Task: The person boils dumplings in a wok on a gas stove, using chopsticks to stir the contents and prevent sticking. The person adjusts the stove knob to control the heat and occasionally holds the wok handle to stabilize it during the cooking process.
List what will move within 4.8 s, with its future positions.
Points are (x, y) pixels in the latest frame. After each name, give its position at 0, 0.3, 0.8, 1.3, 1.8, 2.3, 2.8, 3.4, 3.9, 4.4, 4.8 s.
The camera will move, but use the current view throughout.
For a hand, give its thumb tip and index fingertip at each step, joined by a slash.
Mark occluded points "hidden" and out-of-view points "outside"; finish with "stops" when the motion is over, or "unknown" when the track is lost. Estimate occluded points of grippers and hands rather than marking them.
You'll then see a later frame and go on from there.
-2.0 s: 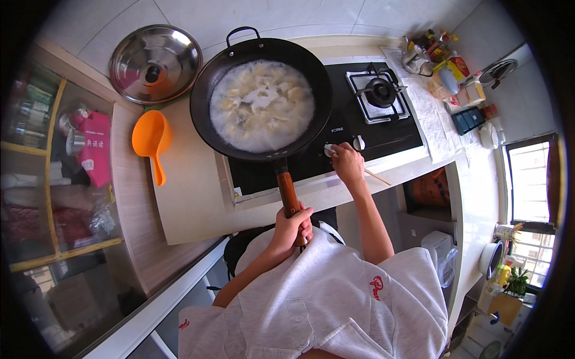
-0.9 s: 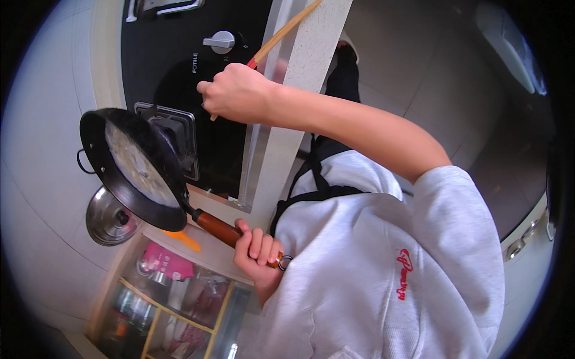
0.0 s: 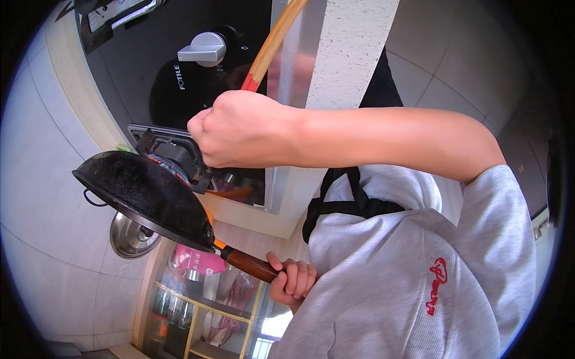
pair of wooden chopsticks: (256, 75) (254, 75) (251, 77) (329, 80) (176, 345) (183, 261) (141, 260) (187, 295) (201, 307) (198, 300) (194, 299)
left hand: (279, 273)/(276, 267) (278, 274)/(276, 266) (277, 273)/(274, 266) (288, 266)/(281, 260) (295, 251)/(291, 241) (299, 244)/(294, 234) (295, 239)/(291, 232) (274, 312)/(285, 299) outside outside outside
right hand: (232, 137)/(231, 123) (230, 135)/(228, 122) (228, 134)/(227, 123) (223, 175)/(252, 151) outside/(187, 355) (199, 270)/(190, 257) (156, 268)/(147, 251) (186, 299)/(191, 296) (197, 310)/(206, 308) (201, 305)/(214, 301) (203, 305)/(212, 304)

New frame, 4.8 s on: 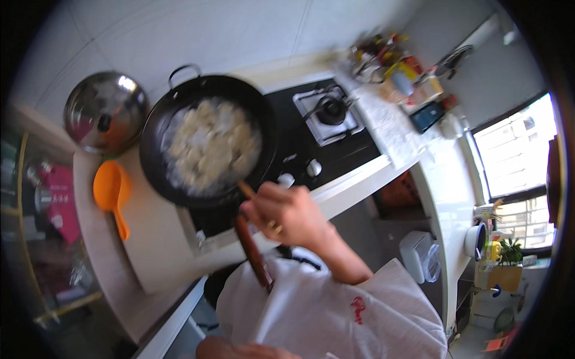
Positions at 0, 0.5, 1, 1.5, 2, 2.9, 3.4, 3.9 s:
pair of wooden chopsticks: (252, 197) (255, 201) (265, 190) (270, 189) (246, 192) (251, 185) (257, 186) (254, 189)
white-framed frosted glass sliding door: (184, 328) (184, 328) (184, 328) (184, 328) (184, 328) outside outside outside
left hand: outside outside (230, 282)/(226, 276) (259, 306)/(250, 300) (232, 257)/(249, 249) outside outside (136, 357)/(132, 353)
right hand: (249, 207)/(263, 212) (257, 201)/(268, 209) (268, 194)/(272, 192) (273, 198)/(276, 196) (248, 201)/(251, 193) (257, 191)/(259, 187) (261, 195)/(264, 190) (257, 197)/(260, 192)

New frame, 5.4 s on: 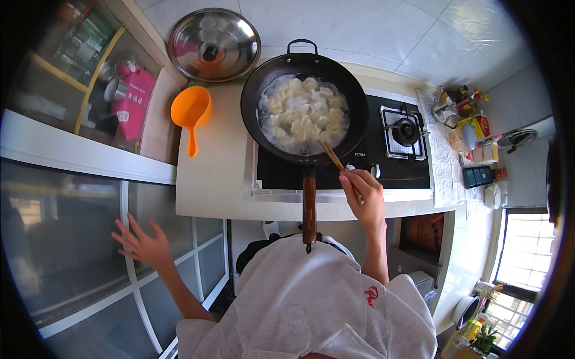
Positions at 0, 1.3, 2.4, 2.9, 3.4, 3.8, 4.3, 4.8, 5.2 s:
pair of wooden chopsticks: (341, 168) (346, 173) (342, 170) (344, 170) (346, 170) (345, 169) (338, 164) (328, 157) (313, 136)
white-framed frosted glass sliding door: (130, 269) (125, 230) (122, 204) (121, 195) (125, 178) (124, 164) stops
left hand: (148, 222)/(127, 213) (138, 210)/(117, 185) (137, 222)/(119, 190) (134, 215)/(119, 180) (129, 199)/(121, 162) (132, 188)/(123, 150) (167, 168)/(150, 157) (326, 216)/(315, 209) (321, 215)/(310, 204)
right hand: (343, 178)/(345, 174) (349, 186)/(351, 183) (347, 184)/(349, 181) (349, 184)/(350, 181) (350, 183)/(352, 180) (350, 184)/(352, 181) (337, 167)/(342, 167) (329, 163)/(335, 163) (305, 144)/(308, 138)

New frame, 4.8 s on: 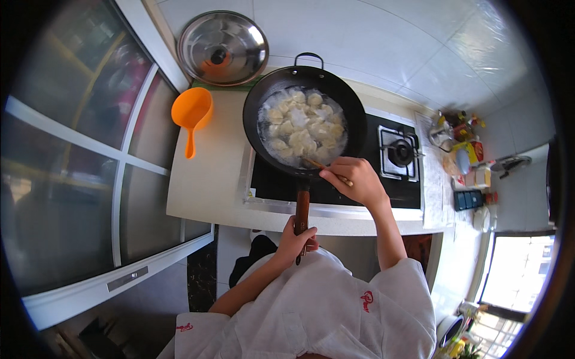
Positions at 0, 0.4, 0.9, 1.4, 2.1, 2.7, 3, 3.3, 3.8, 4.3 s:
pair of wooden chopsticks: (325, 169) (311, 147) (340, 116) (312, 138) (361, 162) (344, 196) (340, 194) (339, 194) (334, 194) (333, 195)
left hand: (318, 227)/(306, 220) (312, 226)/(303, 214) (313, 222)/(288, 203) (314, 218)/(287, 200) (313, 221)/(291, 202) (307, 222)/(290, 211) stops
right hand: (326, 174)/(332, 175) (303, 154)/(306, 149) (333, 114)/(340, 118) (305, 142)/(313, 142) (370, 156)/(367, 162) (341, 213)/(344, 219) (333, 213)/(339, 220) (333, 215)/(339, 221) (328, 216)/(336, 223) (327, 218)/(335, 224)

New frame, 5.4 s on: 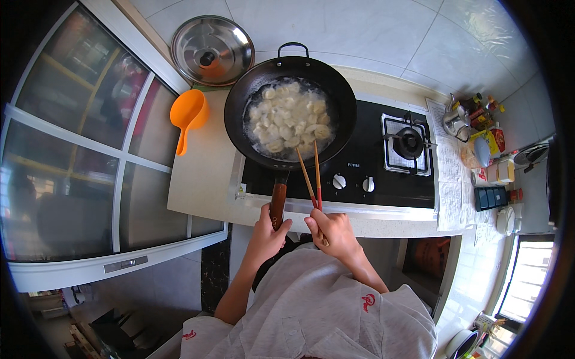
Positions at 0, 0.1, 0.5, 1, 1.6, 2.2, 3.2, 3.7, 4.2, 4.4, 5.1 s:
pair of wooden chopsticks: (315, 193) (314, 194) (319, 189) (318, 187) (312, 176) (321, 176) (330, 147) (285, 147) (286, 121) (301, 115) (339, 158)
left hand: (290, 219)/(280, 207) (268, 213)/(271, 209) (210, 225)/(222, 225) (243, 212)/(238, 217) (245, 229)/(241, 229) (250, 230)/(239, 224) (247, 228)/(241, 228) (249, 226)/(240, 222) (250, 223)/(243, 228) (249, 223)/(242, 228) (247, 228)/(238, 226)
right hand: (307, 218)/(318, 225) (308, 218)/(318, 224) (312, 213)/(324, 222) (310, 209)/(319, 218) (323, 206)/(320, 198) (308, 196)/(328, 190) (334, 137)/(336, 146) (292, 145)/(293, 150) (287, 127)/(292, 128) (300, 121)/(305, 121) (361, 151)/(350, 154)

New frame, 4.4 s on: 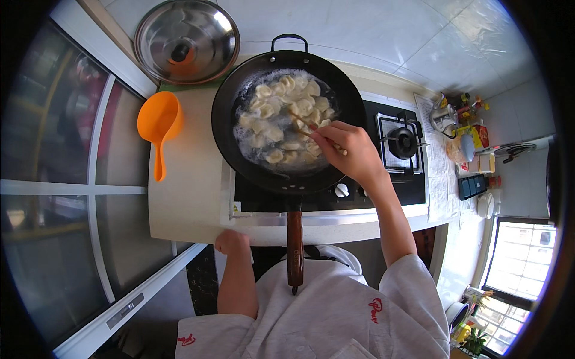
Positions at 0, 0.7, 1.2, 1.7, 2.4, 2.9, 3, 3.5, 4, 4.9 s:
pair of wooden chopsticks: (316, 130) (370, 186) (374, 189) (369, 196) (366, 195) (364, 195) (364, 194) (362, 194) (358, 192) (357, 189)
left hand: (240, 233)/(232, 239) (239, 239)/(228, 238) (240, 240)/(234, 242) (239, 240)/(234, 242) (237, 246)/(232, 233) (239, 249)/(232, 235) (240, 245)/(233, 238) (240, 246)/(233, 241) (239, 242)/(234, 242) (237, 241)/(233, 242)
right hand: (317, 138)/(321, 137) (396, 182)/(379, 181) (385, 186)/(385, 188) (378, 195)/(380, 196) unknown

